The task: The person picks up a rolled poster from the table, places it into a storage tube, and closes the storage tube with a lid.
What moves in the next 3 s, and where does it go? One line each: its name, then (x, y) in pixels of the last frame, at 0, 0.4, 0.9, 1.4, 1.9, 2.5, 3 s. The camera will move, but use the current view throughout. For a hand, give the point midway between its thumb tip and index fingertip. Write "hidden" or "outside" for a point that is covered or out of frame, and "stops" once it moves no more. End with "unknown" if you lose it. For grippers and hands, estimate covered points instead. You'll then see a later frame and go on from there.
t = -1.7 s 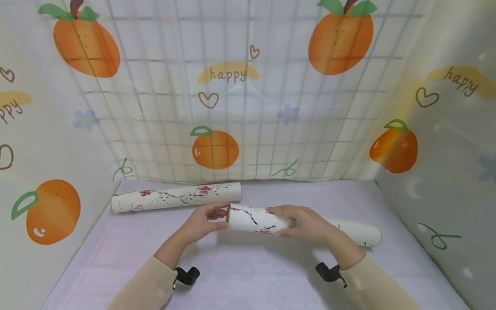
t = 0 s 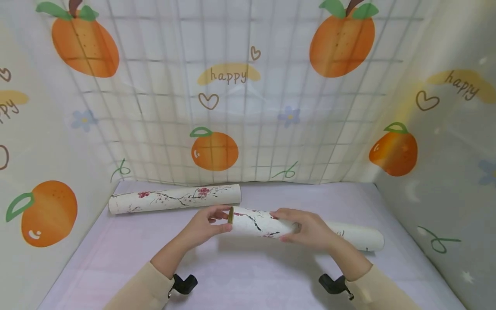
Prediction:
white storage tube with plum blossom print: (308, 229) (309, 229) (307, 228) (310, 225) (313, 214) (318, 207) (315, 200)
round gold tube lid: (231, 216) (231, 215) (230, 217) (235, 216) (241, 211) (247, 204) (248, 199)
left hand: (249, 214) (249, 212) (248, 215) (240, 213) (222, 213) (204, 215) (195, 219)
right hand: (290, 224) (290, 223) (289, 225) (294, 221) (298, 213) (301, 204) (298, 197)

